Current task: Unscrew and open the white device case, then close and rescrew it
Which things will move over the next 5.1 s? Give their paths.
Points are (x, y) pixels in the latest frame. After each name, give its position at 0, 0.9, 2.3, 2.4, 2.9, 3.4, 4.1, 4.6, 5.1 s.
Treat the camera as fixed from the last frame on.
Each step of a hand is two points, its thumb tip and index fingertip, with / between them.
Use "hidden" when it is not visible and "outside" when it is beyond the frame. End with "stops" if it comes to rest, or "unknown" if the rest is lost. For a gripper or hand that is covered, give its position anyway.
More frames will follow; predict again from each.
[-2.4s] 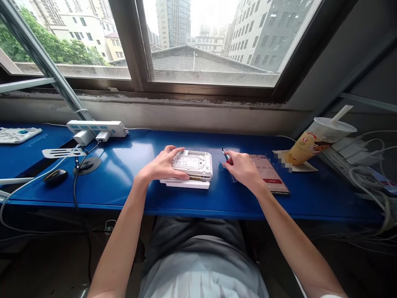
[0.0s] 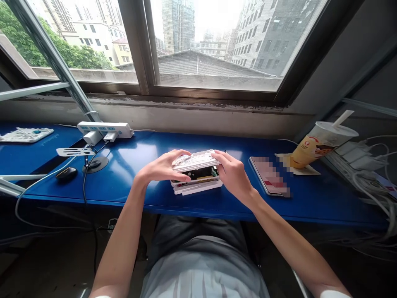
white perforated case cover: (196, 161) (203, 141) (215, 139) (216, 138) (212, 140) (216, 138) (226, 139) (227, 139) (229, 140)
thin cable with blue connector: hidden (190, 147) (190, 147) (204, 153) (204, 153) (206, 153) (211, 154) (198, 149) (188, 163)
left hand: (191, 178)/(191, 156) (187, 140)/(181, 143) (197, 157)/(199, 152) (199, 158)/(200, 152) (200, 155)/(202, 153) (203, 156)/(204, 153) (202, 156)/(209, 154) (196, 152)/(198, 150) (200, 164)/(198, 163)
right hand: (218, 162)/(209, 155) (216, 151)/(221, 140) (226, 143)/(232, 138) (227, 142)/(232, 138) (225, 143)/(226, 137) (214, 153)/(209, 145) (214, 153)/(219, 141) (215, 152)/(221, 139) (225, 146)/(224, 139)

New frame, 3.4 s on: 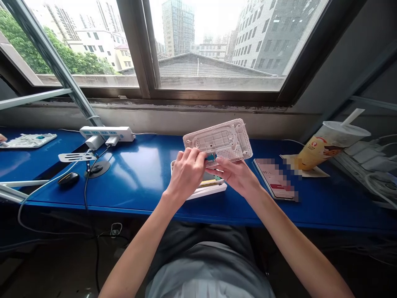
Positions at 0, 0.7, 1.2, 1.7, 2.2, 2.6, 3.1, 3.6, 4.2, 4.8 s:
white perforated case cover: (218, 142) (229, 143) (231, 142) (233, 143) (213, 137) (204, 139) (199, 146) stops
white device case base: (205, 185) (205, 185) (205, 185) (205, 185) (205, 185) (205, 185) (205, 185) (203, 179) (190, 183) (193, 181)
thin cable with blue connector: (208, 156) (213, 157) (201, 152) (190, 167) (195, 174) stops
left hand: (205, 159)/(206, 156) (205, 160)/(211, 158) (199, 155)/(201, 154) (202, 168)/(201, 166) (204, 150)/(199, 148) (197, 145)/(193, 145) (190, 154)/(186, 152) (195, 163)/(201, 163) (169, 186)/(175, 187) (197, 198)/(192, 205)
right hand: (217, 157)/(211, 148) (217, 157)/(221, 144) (219, 155)/(224, 141) (228, 149)/(227, 142) (221, 140)/(222, 139) (216, 141)/(220, 139) (211, 151)/(214, 148) (220, 169)/(215, 171) (209, 186)/(205, 183) (226, 179)/(216, 174)

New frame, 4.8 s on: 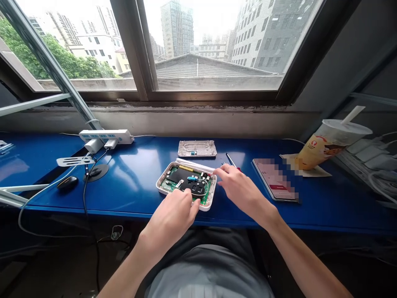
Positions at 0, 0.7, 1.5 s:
left hand: (194, 200)/(190, 208) (217, 190)/(210, 192) (183, 164)/(191, 165)
right hand: (224, 180)/(213, 176) (242, 175)/(240, 170) (222, 171)/(217, 168)

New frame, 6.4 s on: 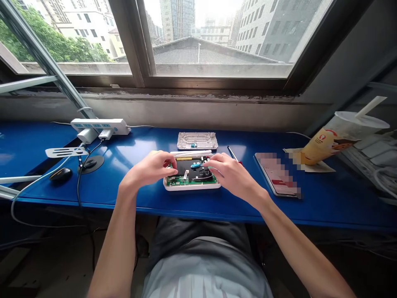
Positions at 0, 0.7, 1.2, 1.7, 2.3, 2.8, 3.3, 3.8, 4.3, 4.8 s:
green circuit board: (191, 172) (192, 171) (193, 173) (191, 175) (192, 175) (192, 178) (191, 175) (194, 174) (199, 175) (194, 177)
left hand: (178, 170)/(174, 173) (173, 180)/(174, 181) (170, 176)/(174, 183) (168, 174)/(177, 180) (166, 175)/(175, 183) (168, 175)/(176, 180) (185, 176)/(182, 172) (182, 178)/(193, 165) (188, 177)/(193, 171) (183, 182)/(192, 165)

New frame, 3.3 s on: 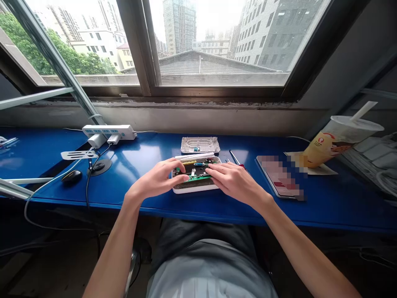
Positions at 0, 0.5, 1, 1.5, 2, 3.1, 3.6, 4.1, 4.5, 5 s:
green circuit board: (196, 172) (198, 172) (202, 173) (198, 175) (204, 157) (197, 146) (199, 153) (198, 156) (203, 154) (196, 168)
left hand: (188, 177)/(186, 174) (185, 179)/(195, 167) (191, 178)/(196, 173) (186, 183)/(195, 167) (196, 156)/(195, 154) (184, 141)/(185, 145) (193, 146)/(191, 147) (193, 149)/(192, 149) (192, 155)/(195, 148) (179, 184)/(201, 157)
right hand: (213, 175)/(205, 173) (215, 176)/(205, 176) (217, 174)/(204, 164) (217, 173)/(205, 169) (219, 155)/(222, 149) (216, 160)/(216, 163) (230, 144)/(217, 154) (214, 164)/(213, 152) (220, 161)/(220, 152) (220, 168)/(216, 166)

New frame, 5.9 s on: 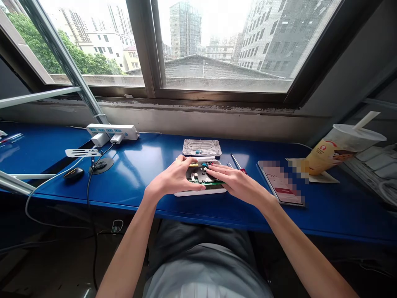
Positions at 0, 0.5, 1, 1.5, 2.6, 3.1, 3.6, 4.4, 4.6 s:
thin cable with blue connector: (205, 165) (206, 165) (208, 165) (209, 165) (210, 168) (219, 163) (222, 153) (204, 154) (198, 151)
left hand: (205, 187)/(200, 164) (207, 185)/(198, 166) (200, 186)/(190, 170) (200, 186)/(191, 164) (188, 180)/(184, 168) (199, 167)/(198, 160) (219, 157)/(219, 150) (209, 157)/(207, 154) (206, 152)/(201, 151)
right hand: (224, 179)/(204, 171) (225, 177)/(207, 172) (222, 179)/(210, 170) (216, 167)/(212, 163) (215, 174)/(210, 172) (227, 167)/(225, 163) (225, 162)/(227, 157) (209, 153)/(211, 155) (211, 151)/(211, 148)

